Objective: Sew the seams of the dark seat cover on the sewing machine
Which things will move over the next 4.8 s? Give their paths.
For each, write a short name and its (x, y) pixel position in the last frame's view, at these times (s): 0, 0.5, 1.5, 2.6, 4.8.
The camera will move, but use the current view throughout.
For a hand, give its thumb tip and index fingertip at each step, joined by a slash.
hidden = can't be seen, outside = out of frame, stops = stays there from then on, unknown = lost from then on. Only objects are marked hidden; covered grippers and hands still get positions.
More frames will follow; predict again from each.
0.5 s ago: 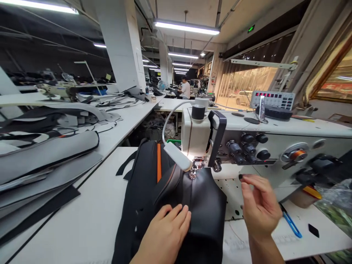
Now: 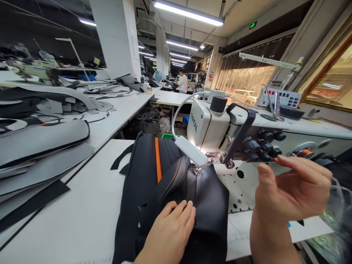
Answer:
dark seat cover with orange stripe: (173, 191) (173, 190) (177, 194) (186, 199) (186, 198)
left hand: (189, 223)/(195, 211) (188, 222)/(195, 212) (189, 220)/(194, 212) (187, 219)/(201, 202) (177, 218)/(196, 200)
right hand: (258, 162)/(283, 159) (259, 149)/(272, 146) unknown

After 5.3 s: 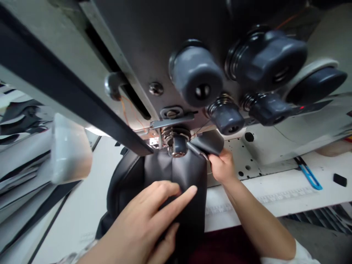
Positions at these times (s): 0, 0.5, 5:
dark seat cover with orange stripe: (159, 180) (150, 186) (149, 190)
left hand: (170, 209)/(193, 186) (200, 174)/(205, 159) (158, 231)/(172, 206)
right hand: (207, 155)/(204, 159) (209, 163)/(206, 173) unknown

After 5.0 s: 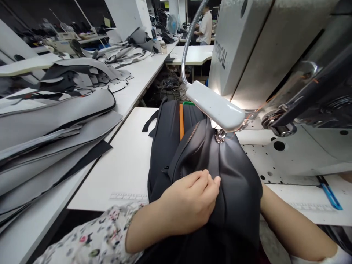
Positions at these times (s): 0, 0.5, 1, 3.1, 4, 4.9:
dark seat cover with orange stripe: (201, 165) (203, 166) (202, 162) (195, 174) (194, 181) (194, 143)
left hand: (213, 197)/(222, 182) (218, 204)/(229, 187) (216, 197)/(227, 179) (211, 155)/(221, 151) (193, 163)/(218, 162) (201, 171)/(215, 171)

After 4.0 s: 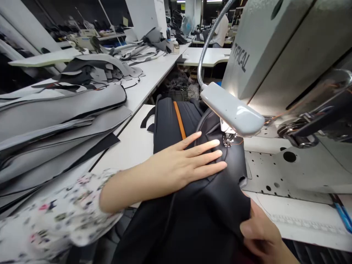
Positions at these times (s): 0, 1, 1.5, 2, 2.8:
dark seat cover with orange stripe: (198, 183) (200, 145) (200, 146) (201, 147) (206, 173)
left hand: (198, 165)/(224, 166) (205, 173)/(219, 175) (208, 175)/(222, 172) (210, 176)/(221, 172) (210, 171)/(223, 171)
right hand: (241, 232)/(213, 187) (243, 176)/(236, 160) unknown

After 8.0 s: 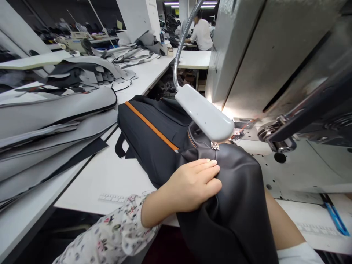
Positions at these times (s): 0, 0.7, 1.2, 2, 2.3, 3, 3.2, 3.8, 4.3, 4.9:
dark seat cover with orange stripe: (198, 158) (195, 153) (192, 151) (186, 156) (191, 158) (191, 157) (192, 155) (189, 145) (186, 142) (174, 147)
left hand: (214, 181)/(211, 187) (213, 167)/(215, 174) (211, 170)/(220, 176) (202, 186)/(204, 199) (193, 198)/(212, 196) (195, 187)/(210, 182) (195, 183)/(212, 177) (204, 163)/(213, 165) (210, 168)/(206, 170) (192, 203)/(201, 200)

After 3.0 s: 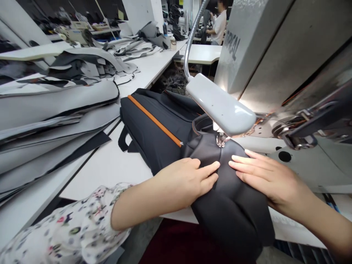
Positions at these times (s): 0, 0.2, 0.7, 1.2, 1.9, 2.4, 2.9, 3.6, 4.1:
dark seat cover with orange stripe: (195, 153) (197, 150) (193, 141) (191, 138) (179, 142) (180, 142) (179, 139) (180, 133) (179, 134)
left hand: (199, 182)/(214, 178) (199, 178)/(216, 173) (210, 159)/(218, 161) (215, 164)/(211, 166) (198, 198)/(207, 195) (213, 176)/(207, 177) (209, 174)/(210, 172) (212, 168)/(205, 166) (212, 166)/(209, 164)
right hand: (251, 179)/(236, 178) (251, 176)/(238, 173) (247, 161)/(238, 158) (256, 186)/(238, 161) (236, 195)/(218, 187) (240, 204)/(215, 191) (242, 190)/(220, 180) (242, 185)/(226, 176) (240, 173)/(229, 169)

